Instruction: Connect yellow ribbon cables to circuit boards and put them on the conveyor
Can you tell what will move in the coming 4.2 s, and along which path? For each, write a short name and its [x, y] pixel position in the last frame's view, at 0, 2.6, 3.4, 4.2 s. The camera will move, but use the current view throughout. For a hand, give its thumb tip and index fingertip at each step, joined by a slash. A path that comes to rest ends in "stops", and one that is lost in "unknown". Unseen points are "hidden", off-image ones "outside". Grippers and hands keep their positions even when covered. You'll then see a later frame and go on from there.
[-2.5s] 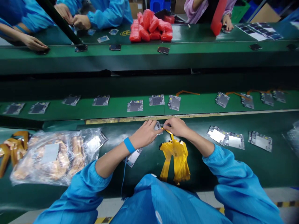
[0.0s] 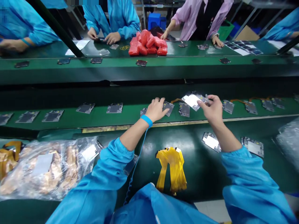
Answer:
circuit board: [168, 108] [200, 107] stops
circuit board: [192, 101] [114, 143] stops
circuit board: [115, 108] [115, 108] [137, 108] [159, 134]
yellow ribbon cable: [180, 100] [210, 100] stops
yellow ribbon cable: hidden hidden [179, 161] [178, 149]
small metal pry tool: [207, 100] hidden [185, 148] [179, 138]
right hand: [197, 101]/[204, 98] [181, 155]/[185, 157] [177, 151]/[179, 153] [173, 140]/[177, 144]

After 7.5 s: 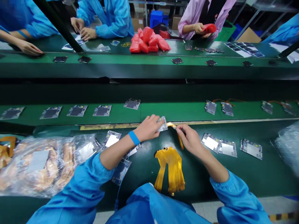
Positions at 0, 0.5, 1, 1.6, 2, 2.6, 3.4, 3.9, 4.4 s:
circuit board: [162, 124] [165, 107] stops
circuit board: [132, 104] [138, 105] [147, 115] [158, 132] stops
yellow ribbon cable: [178, 133] [212, 100] stops
yellow ribbon cable: hidden hidden [161, 161] [167, 146] [168, 144] [175, 143] [174, 143] [174, 145] [176, 145]
small metal pry tool: [180, 129] [169, 150] [162, 151] [173, 135] [173, 133] [170, 129] [168, 128] [168, 129] [169, 135]
left hand: [158, 129]/[164, 121] [137, 112]/[144, 103] [149, 119]/[154, 111] [155, 139]/[161, 134] [156, 137]/[161, 134] [157, 137]/[158, 133] [157, 137]/[159, 133] [157, 136]/[164, 132] [157, 136]/[163, 133]
right hand: [177, 129]/[175, 131] [167, 153]/[166, 151] [160, 153]/[160, 153] [168, 137]/[169, 140] [168, 134]/[169, 136] [168, 131]/[168, 134] [167, 131]/[167, 135] [166, 131]/[166, 134] [165, 129]/[165, 130]

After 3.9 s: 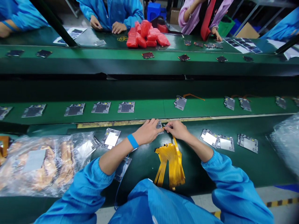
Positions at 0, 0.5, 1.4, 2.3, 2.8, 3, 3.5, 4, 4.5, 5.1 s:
circuit board: [158, 128] [160, 127] [202, 103] stops
circuit board: [126, 107] [126, 107] [137, 108] [157, 120] [161, 129] stops
yellow ribbon cable: [175, 141] [177, 141] [187, 94] stops
yellow ribbon cable: hidden hidden hidden [171, 158] [176, 144] [177, 142] [175, 139] stops
small metal pry tool: [167, 126] [169, 132] [171, 145] [169, 146] [175, 132] [175, 130] [170, 126] [169, 125] [168, 124] hidden
left hand: [157, 133]/[163, 129] [157, 133]/[163, 130] [148, 106]/[148, 99] [153, 127]/[157, 118] [158, 136]/[163, 129] [157, 133]/[163, 130] [156, 133]/[160, 130] [156, 133]/[160, 130] [156, 134]/[160, 130] [157, 134]/[164, 130]
right hand: [165, 128]/[166, 131] [165, 126]/[164, 127] [170, 146]/[168, 147] [163, 149]/[165, 150] [170, 134]/[173, 138] [171, 131]/[171, 132] [168, 128]/[168, 131] stops

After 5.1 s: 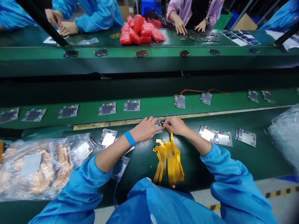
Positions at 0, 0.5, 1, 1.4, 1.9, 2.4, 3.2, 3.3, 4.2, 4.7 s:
circuit board: [157, 126] [156, 126] [157, 127] [159, 102] [190, 101] stops
circuit board: [132, 105] [132, 105] [132, 105] [132, 105] [145, 107] [155, 128] stops
yellow ribbon cable: [171, 138] [173, 140] [173, 139] [168, 90] [198, 90] stops
small metal pry tool: hidden hidden hidden [169, 129] [161, 139] [170, 125] [166, 124] [166, 124] hidden hidden
left hand: [154, 132]/[162, 128] [155, 131]/[162, 129] [153, 132]/[161, 128] [156, 107]/[156, 96] [144, 112]/[149, 103] [152, 134]/[157, 124] [152, 133]/[156, 129] [152, 133]/[156, 129] [154, 133]/[161, 129] [154, 133]/[161, 129]
right hand: [164, 125]/[165, 128] [163, 125]/[162, 126] [165, 125]/[164, 126] [166, 131]/[166, 131] [160, 143]/[160, 143] [166, 128]/[169, 131] [164, 126]/[165, 128] [164, 126]/[165, 128] [163, 126]/[163, 127] [161, 126]/[161, 127]

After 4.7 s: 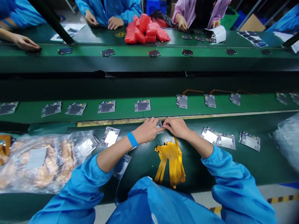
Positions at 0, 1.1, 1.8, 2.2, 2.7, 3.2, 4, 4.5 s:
circuit board: [158, 127] [167, 101] stops
circuit board: [143, 106] [151, 107] [156, 125] [156, 127] stops
yellow ribbon cable: [176, 141] [179, 89] stops
yellow ribbon cable: hidden hidden [168, 154] [178, 147] [174, 139] [174, 139] [175, 141] [174, 137]
small metal pry tool: hidden [165, 144] [166, 145] [174, 133] [167, 125] [164, 125] hidden hidden
left hand: [156, 133]/[163, 129] [150, 110]/[153, 105] [156, 131]/[158, 123] [154, 132]/[159, 128] [153, 134]/[156, 130] [153, 134]/[157, 130] [155, 134]/[161, 131] [153, 135]/[162, 129]
right hand: [164, 126]/[164, 127] [164, 146]/[164, 148] [162, 148]/[161, 149] [168, 134]/[166, 136] [165, 127]/[165, 129] [164, 127]/[163, 129] [162, 127]/[161, 128] [164, 125]/[164, 126]

